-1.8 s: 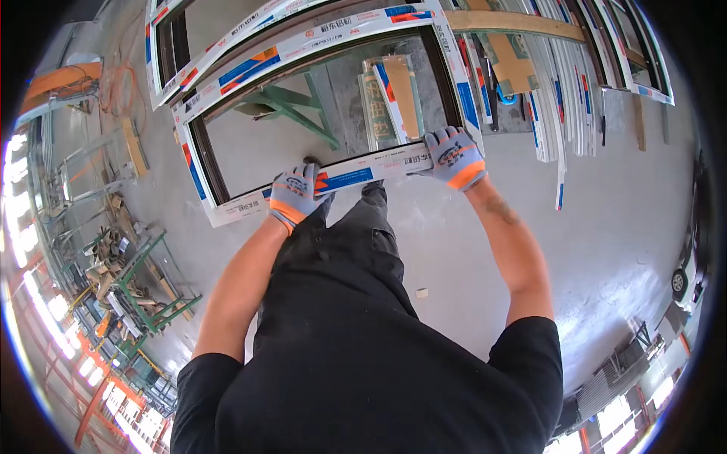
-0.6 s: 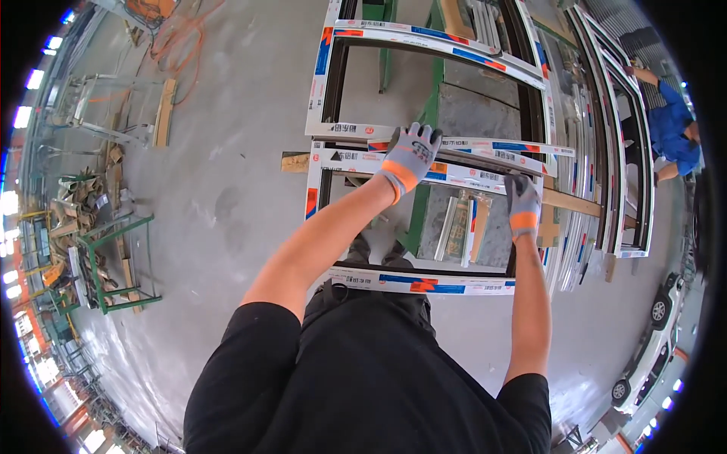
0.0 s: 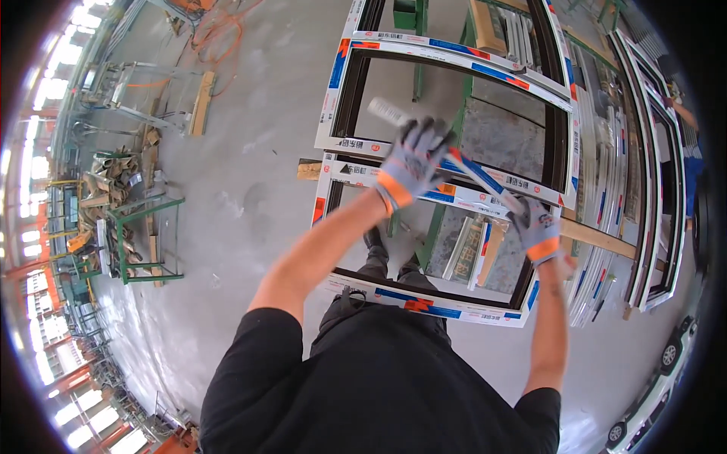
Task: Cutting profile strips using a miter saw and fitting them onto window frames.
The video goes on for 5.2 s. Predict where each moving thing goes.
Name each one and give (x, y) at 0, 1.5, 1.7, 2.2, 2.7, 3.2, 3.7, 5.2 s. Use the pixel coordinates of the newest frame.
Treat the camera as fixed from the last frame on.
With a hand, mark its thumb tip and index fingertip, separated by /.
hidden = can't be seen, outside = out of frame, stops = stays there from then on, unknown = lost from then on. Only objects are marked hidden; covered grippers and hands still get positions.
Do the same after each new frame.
white profile strip: (466, 168) (478, 159) (475, 155) (477, 166) (482, 175) (484, 181) (463, 178) (440, 177)
red utility knife: hidden (543, 243) (543, 243) (543, 243) (543, 243) (574, 275) (603, 309) (289, 150)
left hand: (450, 169)/(451, 136) (349, 136)/(355, 121) (366, 135)/(365, 119) (376, 150)/(374, 131) (393, 178)/(394, 153) (399, 182)/(401, 157) (409, 184)/(409, 164) (426, 197)/(425, 180)
right hand: (512, 214)/(525, 199) (484, 167)/(498, 158) (487, 163)/(501, 152) (495, 166)/(506, 174) (563, 236)/(562, 234) (523, 242)/(527, 243) (590, 286)/(592, 280) (317, 149)/(324, 143)

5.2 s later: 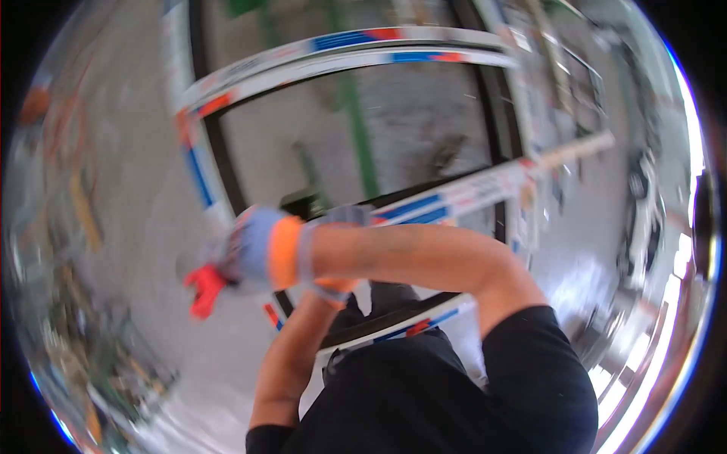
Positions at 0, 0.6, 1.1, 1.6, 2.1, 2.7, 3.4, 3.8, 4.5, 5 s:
white profile strip: (392, 213) (419, 172) (358, 256) (267, 416) (206, 399) (160, 434) (155, 427) (145, 424) (132, 410) (135, 410)
red utility knife: (204, 289) (547, 212) (477, 223) hidden hidden hidden hidden hidden hidden hidden
left hand: (383, 240)/(373, 220) (356, 223)/(346, 197) (323, 284)/(300, 276) (269, 429)/(262, 433) (205, 428)/(201, 431) (166, 435)/(161, 436) (148, 422)/(150, 419) (137, 419)/(141, 418) (124, 406)/(129, 405) (129, 407)/(133, 406)
right hand: (235, 277)/(236, 262) (535, 211)/(541, 211) (532, 203)/(542, 191) (302, 402)/(289, 396) (225, 407)/(223, 397) (165, 425)/(160, 424) (137, 406)/(131, 401) (86, 403)/(82, 398) (89, 425)/(86, 419) (93, 415)/(91, 412)

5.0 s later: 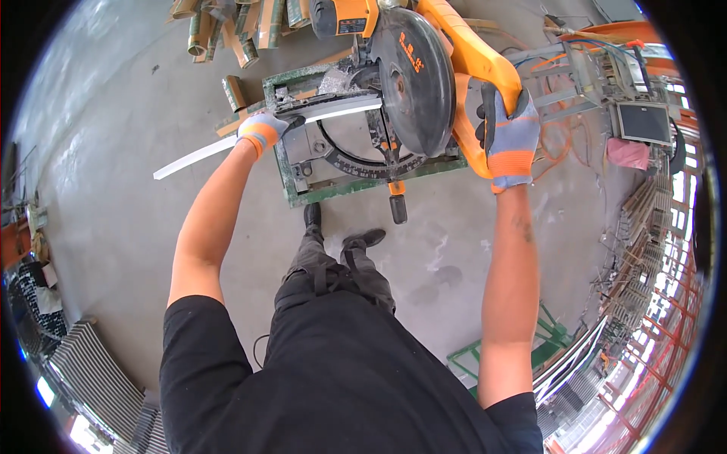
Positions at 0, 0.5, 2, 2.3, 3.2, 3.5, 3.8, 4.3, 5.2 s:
white profile strip: (267, 128) (268, 131) (267, 129) (267, 128) (272, 125) (247, 131) (276, 110) (289, 106) (333, 233)
orange miter saw head: (418, 77) (420, 80) (416, 84) (415, 86) (417, 84) (380, 58) (387, 54) (393, 51) outside
left hand: (291, 121)/(275, 122) (297, 124)/(270, 126) (293, 122)/(279, 121) (298, 120)/(277, 119) (302, 118)/(286, 111) (276, 120)/(274, 118) (273, 108)/(276, 105) (288, 109)/(280, 104) (316, 222)/(313, 210)
right hand: (487, 85)/(497, 90) (483, 88)/(489, 97) (476, 105)/(486, 110) (486, 111)/(492, 106) (479, 108)/(498, 107) (442, 122)/(469, 116) (443, 125)/(470, 114) (447, 105)/(473, 99) (462, 298)/(464, 291)

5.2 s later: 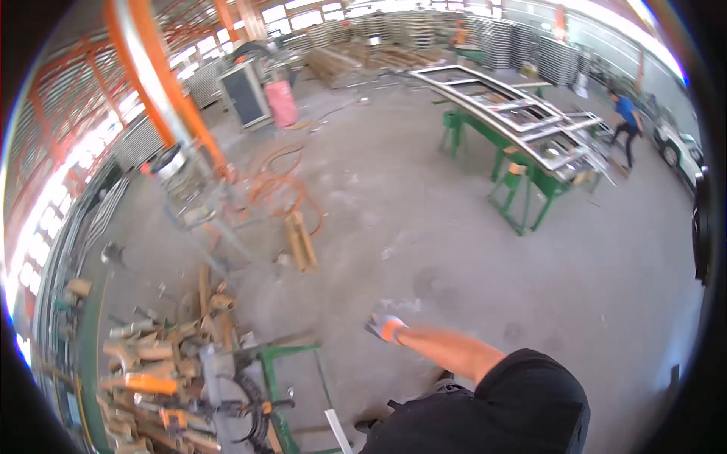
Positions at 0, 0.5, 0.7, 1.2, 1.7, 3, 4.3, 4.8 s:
white profile strip: (338, 434) (351, 312) (440, 250) (535, 179) (541, 149) (526, 128) stops
left hand: (324, 448)/(316, 448) (365, 312)/(369, 310) (445, 252)/(444, 247) (543, 181)/(544, 184) (523, 134)/(520, 126) (507, 137)/(503, 134) (513, 133)/(508, 129) (516, 135)/(508, 130)
right hand: (368, 328)/(369, 321) (492, 290)/(492, 294) (513, 267)/(517, 265) (558, 221)/(561, 228) (571, 170)/(574, 175) (537, 122)/(536, 120) (540, 128)/(537, 125) (542, 118)/(534, 108)

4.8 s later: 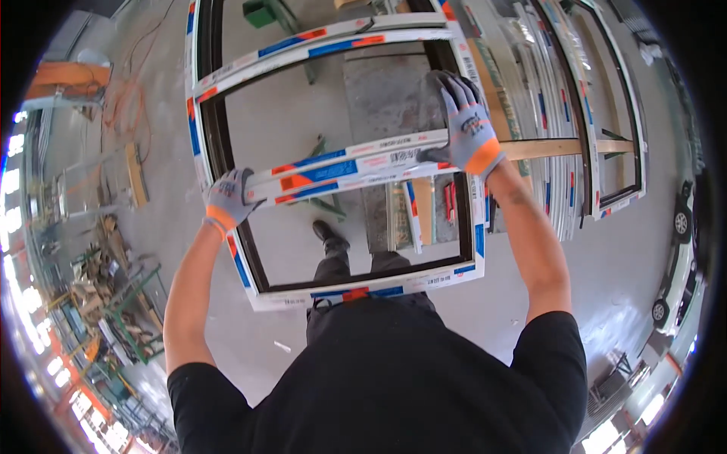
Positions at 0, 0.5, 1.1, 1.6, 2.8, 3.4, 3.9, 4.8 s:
white profile strip: (341, 157) (340, 158) (344, 156) (335, 160) (350, 168) (340, 154) (338, 161) (339, 150)
left hand: (261, 199)/(250, 174) (283, 197)/(264, 172) (294, 193)/(277, 163) (263, 186)/(253, 182) (251, 172)/(246, 172) (237, 169)/(234, 172) (242, 174)/(236, 179) (310, 155)/(306, 145)
right hand: (419, 155)/(433, 96) (434, 153)/(439, 126) (439, 152)/(442, 124) (430, 157)/(432, 139) (491, 23)/(491, 25) (412, 126)/(421, 134) (423, 127)/(435, 132) (421, 47)/(419, 34)

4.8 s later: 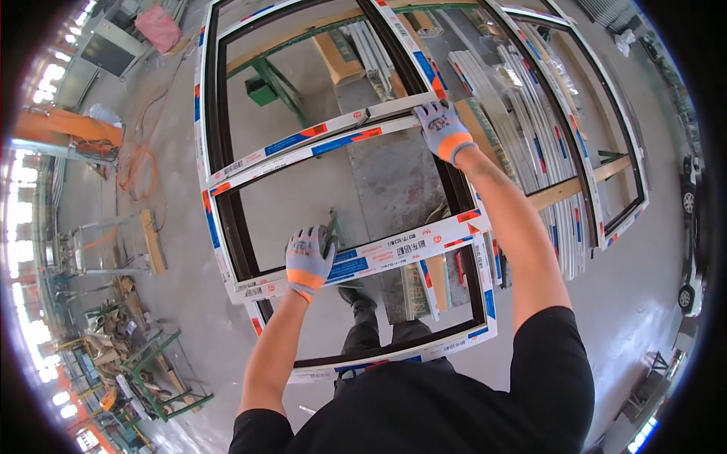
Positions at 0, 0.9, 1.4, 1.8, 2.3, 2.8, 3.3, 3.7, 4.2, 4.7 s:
white profile strip: (307, 134) (325, 211) (329, 205) (332, 217) (254, 386) (262, 428) (236, 444) (205, 441) (184, 433) (164, 415)
left hand: (329, 245)/(325, 234) (316, 234)/(313, 231) (318, 232)/(313, 227) (322, 266)/(310, 255) (277, 417)/(273, 412) (269, 427)/(262, 423) (238, 440)/(240, 439) (203, 442)/(207, 440) (176, 434)/(181, 433) (151, 412)/(156, 413)
right hand: (425, 124)/(421, 109) (432, 211)/(436, 199) (433, 212)/(437, 196) (435, 222)/(439, 211) (322, 397)/(330, 385) (278, 410)/(279, 404) (212, 418)/(211, 411) (173, 420)/(177, 421) (130, 384)/(133, 384) (95, 390)/(93, 384)

